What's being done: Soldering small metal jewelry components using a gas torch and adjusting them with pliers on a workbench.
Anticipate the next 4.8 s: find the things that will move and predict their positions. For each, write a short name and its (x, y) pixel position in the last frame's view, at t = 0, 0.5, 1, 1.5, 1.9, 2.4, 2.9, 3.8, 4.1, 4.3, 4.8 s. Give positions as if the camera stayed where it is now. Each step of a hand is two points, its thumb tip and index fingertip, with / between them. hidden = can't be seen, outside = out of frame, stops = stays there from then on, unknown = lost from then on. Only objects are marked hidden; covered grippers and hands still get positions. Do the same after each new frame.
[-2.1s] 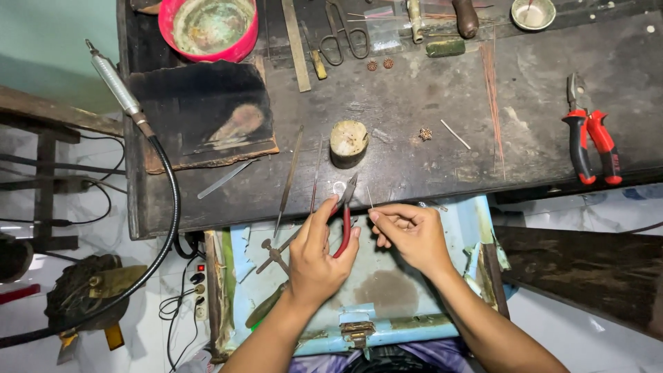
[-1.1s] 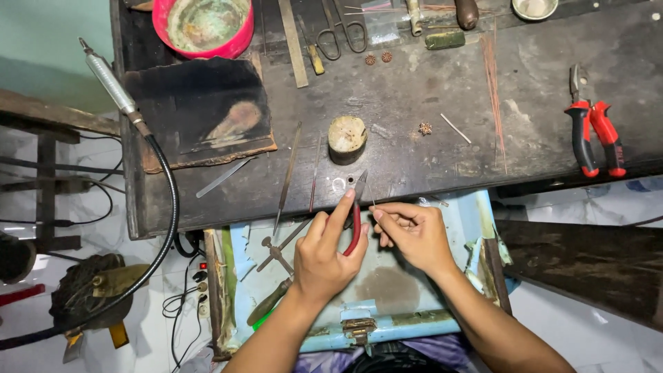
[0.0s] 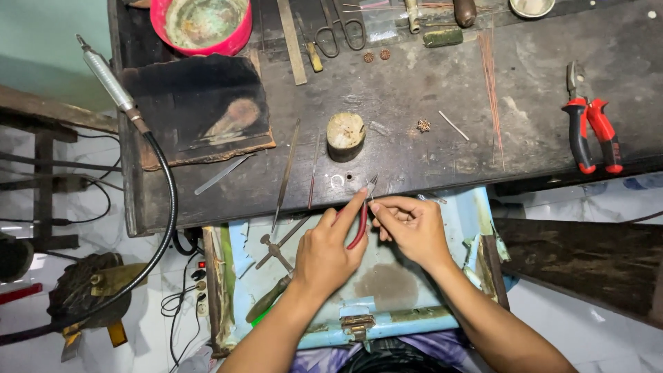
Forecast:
small red-handled cutting pliers: (359, 208) (354, 209) (332, 197) (321, 193) (316, 200) (331, 203) (335, 203) (342, 203) (349, 202) (352, 202) (354, 200)
left hand: (365, 225)/(367, 193) (360, 228)/(362, 194) (350, 220)/(327, 194) (340, 215)/(321, 194) (337, 222)/(320, 198) (351, 225)/(331, 205) (353, 226)/(333, 203) (352, 222)/(342, 189) (351, 220)/(356, 189) (356, 220)/(360, 191) (361, 217)/(360, 189)
right hand: (378, 209)/(370, 202) (376, 205)/(372, 202) (381, 200)/(382, 198) (378, 214)/(387, 200) (379, 213)/(385, 202) (381, 212)/(387, 203) (381, 212)/(388, 203) (375, 212)/(374, 204) (372, 215)/(369, 208) stops

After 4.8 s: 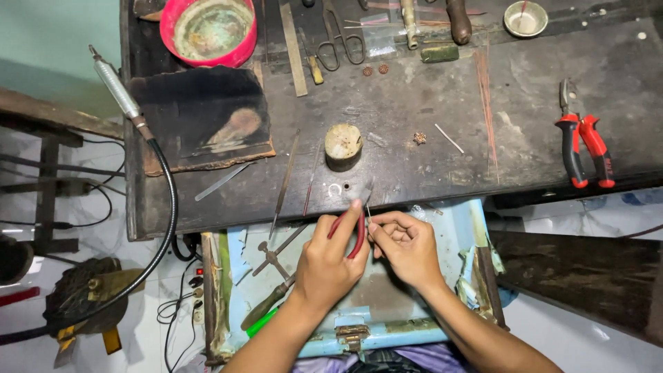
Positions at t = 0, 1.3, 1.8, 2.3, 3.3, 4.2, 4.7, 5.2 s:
small red-handled cutting pliers: (356, 213) (360, 220) (354, 214) (345, 211) (359, 214) (360, 217) (351, 214) (315, 227)
left hand: (363, 230)/(363, 202) (363, 239)/(367, 209) (361, 232)/(359, 202) (354, 227)/(345, 197) (364, 231)/(361, 201) (364, 236)/(367, 205) (359, 231)/(352, 200) (335, 239)/(329, 214)

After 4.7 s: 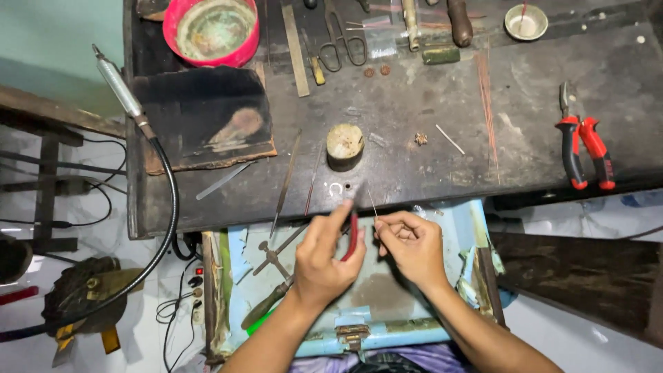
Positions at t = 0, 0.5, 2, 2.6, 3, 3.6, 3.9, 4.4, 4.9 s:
small red-handled cutting pliers: (350, 214) (315, 228) (363, 206) (359, 201) (362, 204) (363, 210) (353, 203) (285, 223) (289, 234)
thin silver wire piece: (373, 205) (372, 204) (373, 201) (373, 197) (373, 196) (371, 194) (371, 192) (352, 215) (338, 220)
left hand: (359, 232)/(351, 201) (335, 240)/(329, 215) (366, 233)/(367, 188) (363, 229)/(361, 190) (365, 232)/(364, 193) (366, 237)/(364, 199) (359, 224)/(349, 190) (326, 228)/(321, 203) (323, 227)/(318, 213)
right hand: (379, 227)/(376, 220) (381, 236)/(374, 226) (377, 217)/(374, 217) (378, 219)/(376, 220) (378, 217)/(376, 218) (378, 215)/(375, 216) (377, 214)/(376, 213) (372, 236)/(369, 226) (362, 230)/(357, 222)

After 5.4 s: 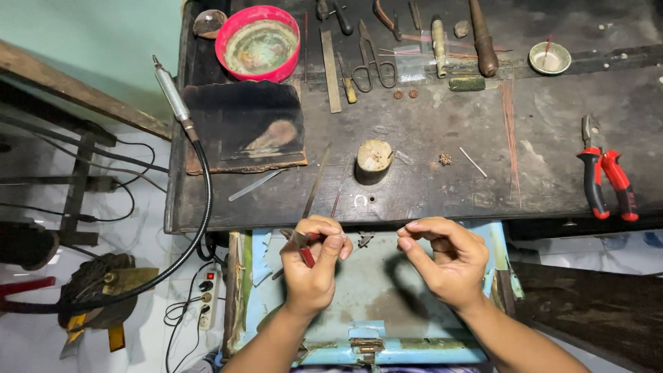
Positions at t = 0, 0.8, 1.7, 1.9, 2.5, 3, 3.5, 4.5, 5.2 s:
small red-handled cutting pliers: (305, 245) (312, 249) (380, 222) (382, 221) (383, 227) (387, 229) (325, 225) (299, 247) (332, 286)
thin silver wire piece: (399, 232) (395, 233) (394, 220) (393, 221) (391, 220) (391, 219) (398, 231) (398, 250) (391, 235)
left hand: (337, 239)/(334, 234) (347, 241)/(343, 237) (379, 245)/(382, 211) (387, 241)/(386, 211) (388, 247)/(390, 218) (384, 249)/(392, 220) (352, 234)/(339, 217) (352, 253)/(329, 239) (368, 259)/(350, 268)
right hand: (404, 243)/(412, 228) (402, 243)/(405, 234) (399, 236)/(396, 234) (395, 234)/(392, 233) (393, 233)/(390, 230) (393, 229)/(391, 230) (411, 252)/(416, 251) (416, 261)/(418, 256) (408, 245)/(412, 215)

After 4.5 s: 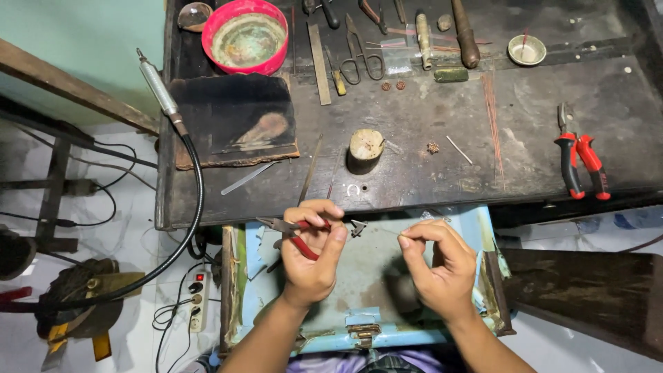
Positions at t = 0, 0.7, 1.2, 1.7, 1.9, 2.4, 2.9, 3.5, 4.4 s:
small red-handled cutting pliers: (291, 231) (325, 267) (348, 282) (338, 229) (351, 212) (373, 213) (373, 216) (363, 206) (366, 211)
thin silver wire piece: (386, 231) (379, 216) (383, 225) (394, 211) (388, 208) (383, 210) (382, 213) (382, 208) (383, 206)
left hand: (343, 235)/(320, 222) (357, 241)/(341, 248) (374, 247)/(363, 257) (355, 230)/(343, 205) (354, 230)/(354, 194) (369, 233)/(377, 202) (370, 237)/(379, 205) (365, 223)/(366, 197) (370, 222)/(370, 193)
right hand: (404, 241)/(406, 236) (395, 226)/(398, 199) (386, 234)/(382, 217) (396, 222)/(394, 208) (388, 220)/(389, 211) (384, 223)/(385, 214) (383, 221)/(383, 212) stops

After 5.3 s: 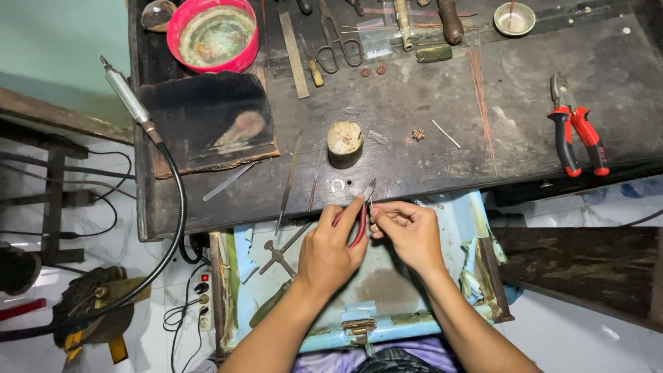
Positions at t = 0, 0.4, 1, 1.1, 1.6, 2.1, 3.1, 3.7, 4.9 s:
small red-handled cutting pliers: (360, 208) (353, 206) (358, 209) (360, 209) (308, 211) (315, 217) (334, 223) (328, 214) (328, 214)
thin silver wire piece: (371, 204) (371, 201) (370, 203) (370, 203) (375, 206) (363, 195) (357, 205) (353, 209) (352, 202)
left hand: (363, 226)/(365, 198) (356, 221)/(354, 196) (361, 227)/(363, 199) (364, 226)/(363, 197) (320, 217)/(303, 199) (339, 228)/(328, 205) (356, 228)/(356, 227) stops
right hand: (375, 214)/(373, 208) (374, 215)/(371, 207) (375, 213)/(371, 207) (375, 212)/(371, 208) (383, 226)/(380, 217) (372, 202)/(373, 193) (364, 217)/(364, 190) (368, 213)/(361, 188) (362, 218)/(358, 196)

